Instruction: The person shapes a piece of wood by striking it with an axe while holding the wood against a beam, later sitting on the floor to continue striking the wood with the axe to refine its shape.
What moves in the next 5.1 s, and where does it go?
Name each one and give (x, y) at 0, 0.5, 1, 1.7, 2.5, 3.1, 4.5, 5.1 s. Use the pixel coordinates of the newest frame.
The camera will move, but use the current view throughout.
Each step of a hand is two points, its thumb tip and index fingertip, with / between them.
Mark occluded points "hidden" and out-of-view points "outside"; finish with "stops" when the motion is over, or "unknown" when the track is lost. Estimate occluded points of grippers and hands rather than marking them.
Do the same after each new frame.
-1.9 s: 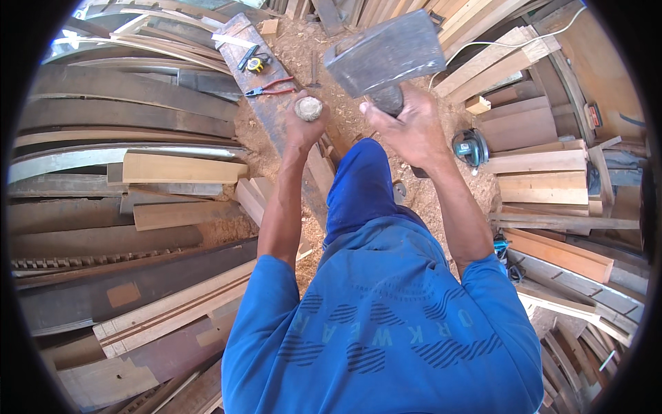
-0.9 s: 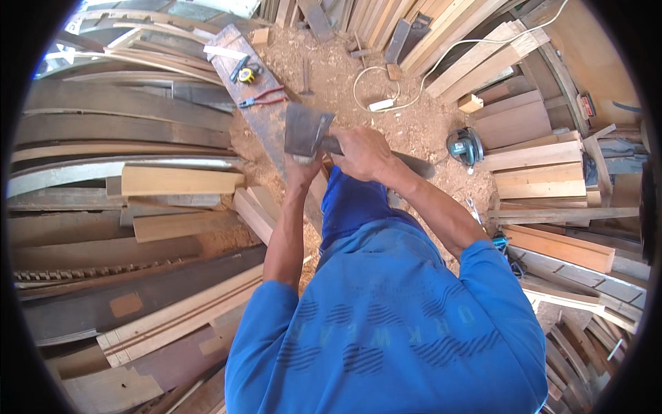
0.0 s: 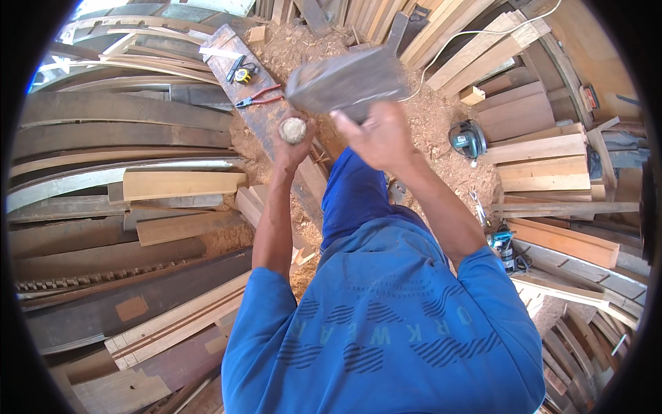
axe with dark handle: (350, 89) (313, 94) (322, 95) (296, 136) (329, 89) (305, 147) (305, 138) (298, 139)
chisel with round handle: (293, 130) (299, 134) (298, 149) (289, 156) (296, 145) (299, 163) (292, 161) (289, 165)
left hand: (313, 124)/(304, 120) (316, 128)/(308, 119) (314, 141)/(312, 136) (308, 144)/(303, 132) (313, 137)/(307, 132) (318, 154)/(308, 137) (311, 150)/(304, 136) (306, 156)/(298, 146)
right hand: (339, 122)/(350, 119) (323, 130)/(337, 117) (320, 126)/(327, 108) (319, 142)/(321, 124) (316, 123)/(326, 105) (319, 155)/(325, 142) (332, 152)/(331, 134) (328, 153)/(326, 140)

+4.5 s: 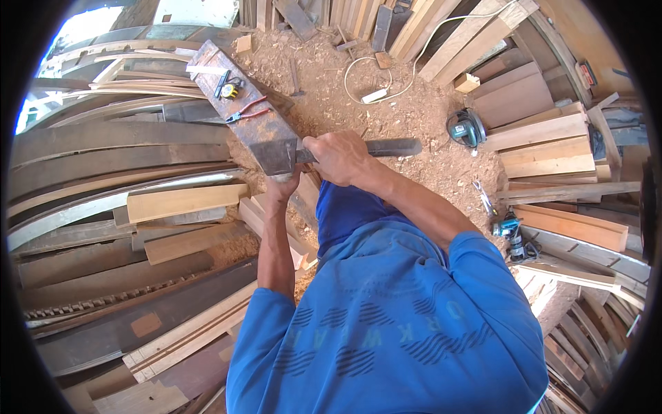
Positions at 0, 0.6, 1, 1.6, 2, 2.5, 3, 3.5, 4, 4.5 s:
axe with dark handle: (286, 155) (278, 157) (300, 145) (405, 134) (426, 138) (448, 136) (453, 109) (425, 84) (411, 78) (406, 73)
chisel with round handle: (280, 176) (278, 180) (269, 157) (394, 177) (410, 178) (429, 168) (437, 140) (410, 117) (399, 112) (396, 108)
long pale wooden beam: (308, 194) (308, 194) (308, 194) (308, 194) (309, 199) (310, 197) (307, 203) (281, 168) (282, 162) (287, 172)
left hand: (298, 163)/(289, 149) (295, 168)/(285, 159) (284, 142)/(276, 140) (360, 179)/(348, 153) (313, 163)/(300, 153) (324, 201)/(297, 203) (310, 188)/(292, 186) (272, 139)/(250, 149) (271, 134)/(251, 143) (283, 175)/(274, 183)
right hand: (314, 165)/(311, 147) (310, 168)/(307, 154) (315, 178)/(316, 168) (390, 162)/(390, 161) (412, 162)/(413, 158) (431, 153)/(429, 152) (437, 125)/(439, 127) (410, 101)/(413, 103) (394, 97)/(399, 98) (392, 93)/(397, 96)

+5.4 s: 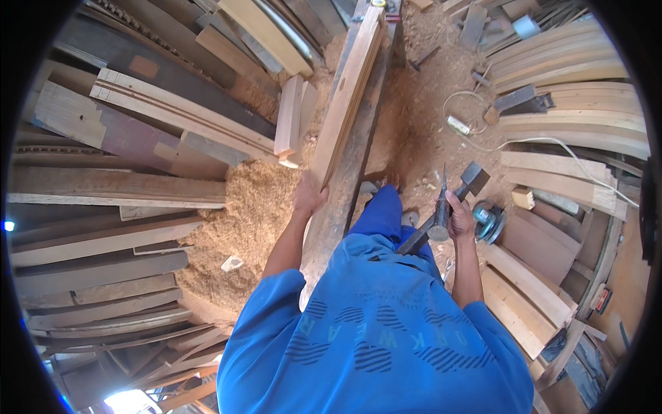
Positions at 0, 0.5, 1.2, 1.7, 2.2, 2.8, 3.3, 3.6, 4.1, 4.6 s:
axe with dark handle: (468, 185) (396, 198) (376, 277) (339, 309) (323, 328) outside (289, 339) (301, 289) (302, 284) (339, 402)
chisel with round handle: (441, 209) (375, 232) (349, 292) (266, 267) (285, 260) (278, 260) (284, 259) (286, 258) (295, 262) (293, 264)
long pale wooden beam: (345, 101) (333, 136) (278, 253) stops
left hand: (326, 188)/(308, 176) (328, 186)/(311, 175) (333, 282)/(339, 274) (287, 279)/(279, 270) (302, 266)/(293, 263) (295, 269)/(291, 265) (301, 268)/(303, 261) (305, 264)/(302, 261) (312, 266)/(314, 256) (308, 273)/(303, 269)
right hand: (448, 192)/(444, 196) (379, 211)/(378, 217) (353, 277)/(358, 271) (308, 303)/(317, 297) (298, 321)/(304, 313) (273, 371)/(289, 364) (266, 330)/(271, 327) (302, 307)/(309, 304) (307, 305)/(314, 297) (311, 363)/(318, 364)

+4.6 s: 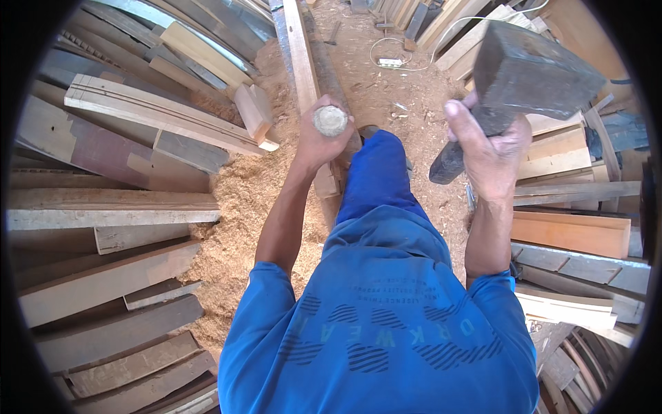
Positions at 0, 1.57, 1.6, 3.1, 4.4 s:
axe with dark handle: (522, 83) (356, 117) (350, 128) (556, 93) (379, 73)
chisel with round handle: (330, 121) (329, 153) (329, 155) (345, 146) (321, 146)
left hand: (352, 121)/(344, 117) (351, 155)/(346, 146) (350, 157)/(345, 147) (359, 144)/(355, 140) (343, 148)/(338, 143)
right hand: (448, 106)/(457, 104) (367, 142)/(374, 134) (370, 149)/(374, 137) (460, 85)/(470, 95) (360, 123)/(365, 111)

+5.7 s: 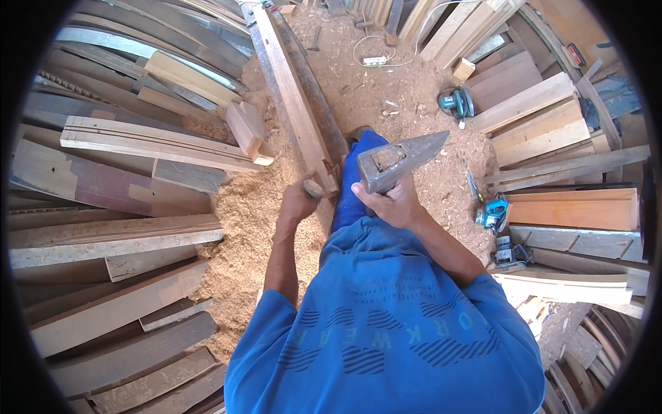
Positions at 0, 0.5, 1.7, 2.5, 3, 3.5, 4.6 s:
axe with dark handle: (395, 164) (504, 109) (343, 119) (361, 86) (453, 65) (411, 73) (401, 66)
chisel with round handle: (312, 187) (326, 120) (319, 146) (307, 121) (321, 120) (333, 124) (317, 127)
left hand: (322, 189)/(312, 166) (348, 116)/(340, 110) (342, 141)/(339, 134) (330, 116)/(324, 109) (343, 117)/(340, 114) (353, 130)/(350, 122) (340, 127)/(335, 124)
right hand: (358, 186)/(365, 181) (424, 126)/(434, 125) (371, 133)/(379, 122) (361, 137)/(362, 114) (401, 107)/(408, 95) (383, 116)/(391, 105) (376, 111)/(383, 94)

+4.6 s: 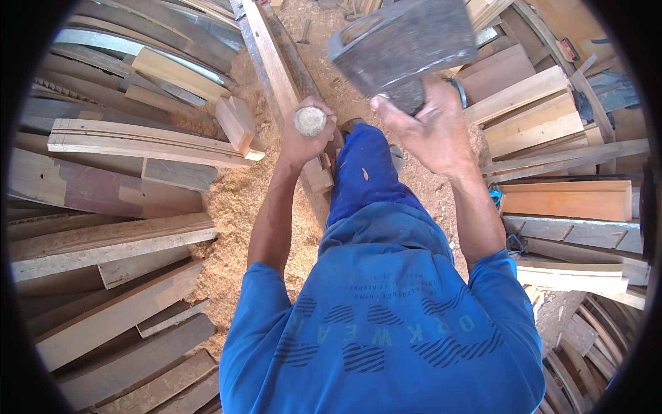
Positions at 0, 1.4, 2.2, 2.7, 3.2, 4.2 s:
axe with dark handle: (403, 56) (349, 87) (434, 57) (405, 63) (313, 136) (301, 112)
chisel with round handle: (310, 121) (303, 155) (301, 121) (298, 137) (301, 159) (286, 170)
left hand: (334, 120)/(329, 118) (325, 155)/(323, 148) (325, 114)/(320, 114) (321, 133)/(317, 129) (322, 150)/(321, 133) (310, 164)/(306, 150)
right hand: (378, 103)/(384, 85) (336, 129)/(341, 116) (390, 104)/(394, 85) (357, 114)/(370, 105) (336, 152)/(339, 131) (322, 153)/(321, 127)

